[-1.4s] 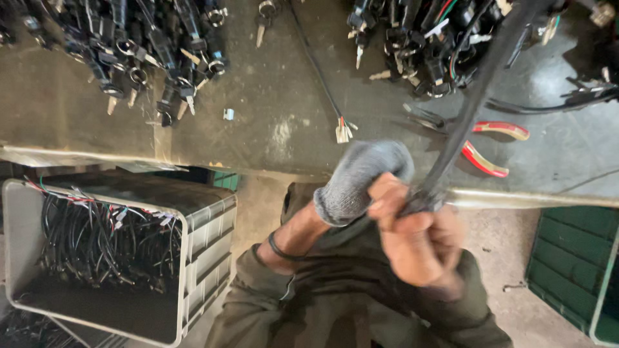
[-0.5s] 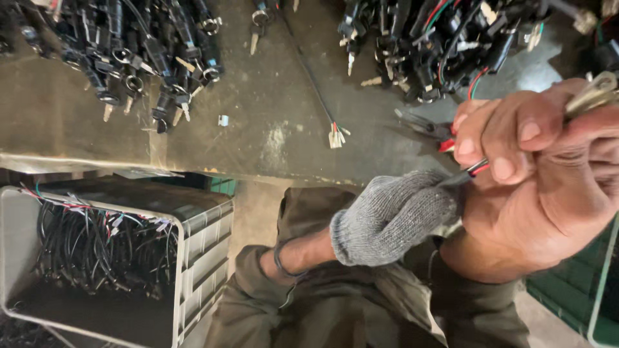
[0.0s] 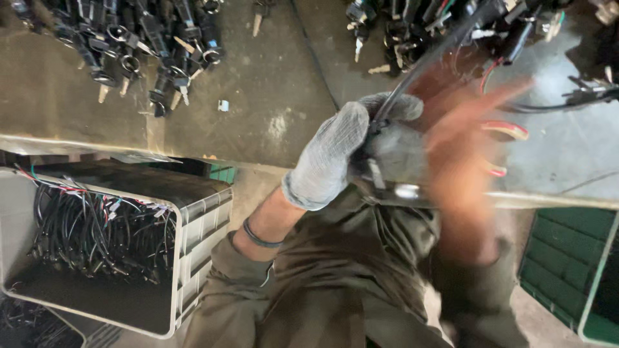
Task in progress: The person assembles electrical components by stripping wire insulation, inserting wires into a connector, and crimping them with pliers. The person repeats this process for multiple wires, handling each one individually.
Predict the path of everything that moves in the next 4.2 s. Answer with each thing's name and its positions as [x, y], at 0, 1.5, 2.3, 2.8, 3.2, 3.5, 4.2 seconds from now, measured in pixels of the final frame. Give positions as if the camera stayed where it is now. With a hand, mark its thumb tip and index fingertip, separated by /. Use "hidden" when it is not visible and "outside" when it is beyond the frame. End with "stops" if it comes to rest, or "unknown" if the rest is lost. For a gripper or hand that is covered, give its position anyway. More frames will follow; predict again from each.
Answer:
red-handled needle-nose pliers: [498, 135] [498, 135] [498, 135] [459, 136] [442, 173] [416, 168] [412, 171]
black ignition switch with cable: [377, 126] [410, 163] [394, 161] [379, 129] [399, 168] [395, 168] [385, 170]
left hand: [376, 133]/[398, 118] [397, 180]/[399, 154] [388, 169]/[395, 158] [367, 153]/[374, 128] [384, 175]/[406, 150] [390, 193]/[400, 135] [391, 192]/[388, 139]
right hand: [529, 88]/[547, 73] [413, 176]/[393, 164] [386, 170]/[379, 154] [426, 149]/[480, 125] [424, 165]/[422, 144] [393, 163]/[414, 151] [397, 171]/[410, 160]

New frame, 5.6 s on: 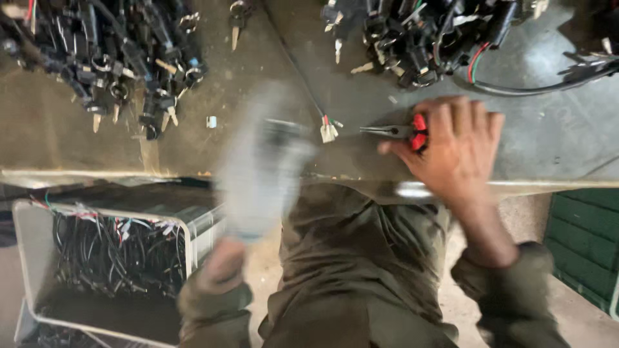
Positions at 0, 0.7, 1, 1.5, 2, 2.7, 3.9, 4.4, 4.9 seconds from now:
red-handled needle-nose pliers: [418, 132] [432, 124] [441, 118] stops
black ignition switch with cable: [493, 39] [439, 133] [394, 159] [393, 156] [389, 158] [385, 166] [388, 169] [390, 163] [373, 161]
left hand: [315, 141]/[277, 81] [431, 160]/[415, 91] [397, 189]/[391, 144] [389, 175]/[382, 136] [394, 180]/[387, 136] [384, 188]/[383, 143] [383, 184]/[377, 156] [393, 178]/[378, 161] [378, 172]/[352, 151]
right hand: [389, 148]/[428, 110] [469, 113]/[468, 107] [455, 106]/[412, 100] [431, 153]/[440, 135] [416, 161]/[429, 152] [404, 175]/[412, 167] [399, 170]/[408, 159] [408, 159]/[409, 155] [395, 162]/[385, 159]

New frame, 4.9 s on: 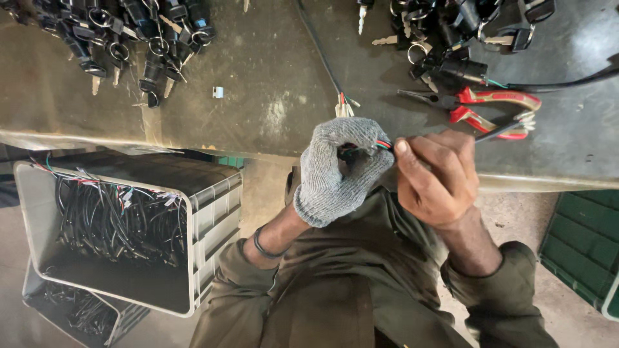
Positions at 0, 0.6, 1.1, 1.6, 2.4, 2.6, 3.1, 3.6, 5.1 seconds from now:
black ignition switch with cable: [387, 146] [388, 152] [389, 159] [394, 163] [388, 160] [388, 161] [389, 155] [395, 158] [436, 123]
left hand: [389, 158]/[365, 133] [389, 172]/[383, 135] [394, 184]/[396, 134] [396, 186]/[399, 139] [391, 187]/[391, 135] [391, 189]/[391, 138] [392, 182]/[391, 131] [396, 188]/[397, 136] [340, 147]/[345, 140]
right hand: [408, 148]/[399, 145] [412, 148]/[409, 154] [405, 155]/[409, 158] [410, 172]/[417, 160] [405, 155]/[409, 161] [407, 157]/[404, 161] [412, 153]/[421, 150] [408, 152]/[413, 148] [517, 105]/[570, 89]

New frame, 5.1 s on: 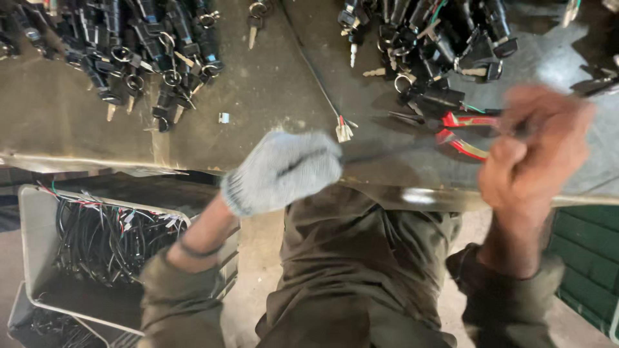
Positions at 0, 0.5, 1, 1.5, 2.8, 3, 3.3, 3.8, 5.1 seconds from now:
black ignition switch with cable: [426, 145] [375, 156] [382, 186] [382, 166] [407, 162] [404, 168] [399, 174] [407, 164] [397, 177]
left hand: [337, 167]/[341, 161] [361, 153]/[372, 123] [373, 174]/[386, 154] [372, 175]/[357, 141] [396, 183]/[390, 169] [398, 189]/[381, 170] [401, 185]/[383, 165] [365, 196]/[363, 149] [399, 185]/[391, 153]
right hand: [499, 128]/[545, 114] [386, 179]/[389, 153] [401, 217]/[381, 207] [393, 189]/[404, 159] [408, 165]/[426, 145] [408, 179]/[429, 145] [411, 175]/[415, 149] [424, 169]/[429, 145] [407, 184]/[409, 161]

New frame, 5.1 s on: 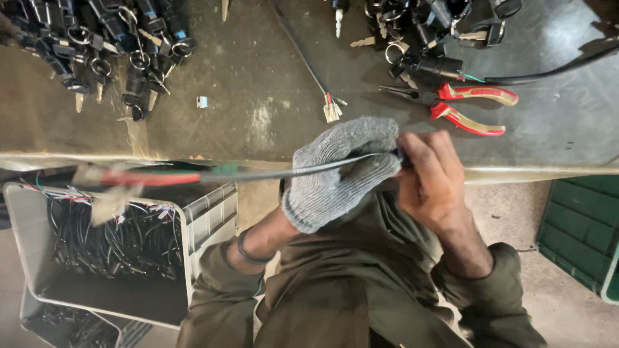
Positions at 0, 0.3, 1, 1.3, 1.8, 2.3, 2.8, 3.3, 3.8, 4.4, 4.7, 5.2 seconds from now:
red-handled needle-nose pliers: [446, 102] [446, 102] [446, 102] [446, 102] [446, 102] [446, 102] [446, 102] [453, 107] [427, 141] [418, 156] [413, 151] [417, 166]
black ignition switch with cable: [392, 155] [389, 153] [392, 155] [393, 154] [405, 138] [402, 175] [417, 135] [397, 141] [397, 165] [385, 161] [377, 166] [389, 156]
left hand: [393, 164]/[384, 131] [391, 166]/[384, 134] [376, 180]/[376, 159] [386, 172]/[380, 149] [397, 157]/[399, 139] [391, 188]/[404, 162] [407, 165]/[412, 125] [395, 157]/[399, 132] [381, 161]/[395, 123] [379, 161]/[391, 123] [385, 190]/[377, 122] [383, 174]/[385, 125]
right hand: [403, 161]/[404, 137] [399, 161]/[401, 133] [398, 162]/[400, 132] [395, 158]/[400, 133] [409, 151]/[394, 140] [407, 176]/[384, 163] [423, 148]/[420, 128] [439, 123]/[476, 103] [428, 147]/[422, 108] [392, 142]/[421, 142] [393, 148]/[409, 130] [398, 154]/[411, 146]

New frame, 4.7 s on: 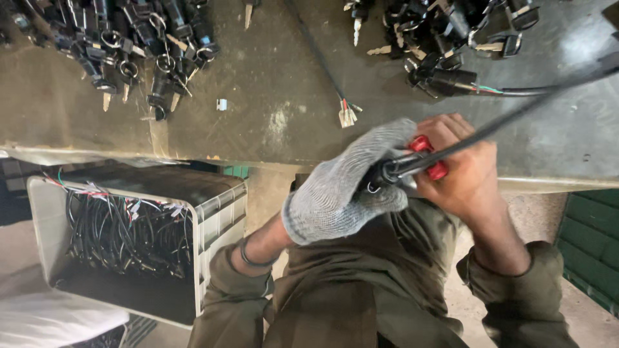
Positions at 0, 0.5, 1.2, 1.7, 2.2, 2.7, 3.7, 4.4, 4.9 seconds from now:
red-handled needle-nose pliers: [426, 159] [430, 174] [418, 165] [428, 172] [413, 146] [424, 150] stops
black ignition switch with cable: [390, 172] [401, 163] [399, 171] [407, 186] [142, 66] hidden hidden hidden hidden
black ignition switch with cable: [461, 83] [461, 83] [461, 83] [461, 83] [461, 83] [473, 124] [384, 175] [490, 253] [381, 144]
left hand: [397, 197]/[391, 129] [395, 181]/[398, 132] [392, 183]/[397, 127] [400, 218]/[419, 155] [174, 92]/[116, 43] [473, 165]/[476, 93] [353, 116]/[378, 110] [469, 266]/[476, 260] [372, 163]/[403, 153]
right hand: [405, 156]/[422, 138] [409, 161]/[423, 154] [416, 170]/[415, 144] [379, 164]/[406, 154] [384, 197]/[415, 124] [506, 133]/[499, 136] [395, 218]/[391, 204] [545, 182]/[553, 174] [592, 120]/[576, 128]

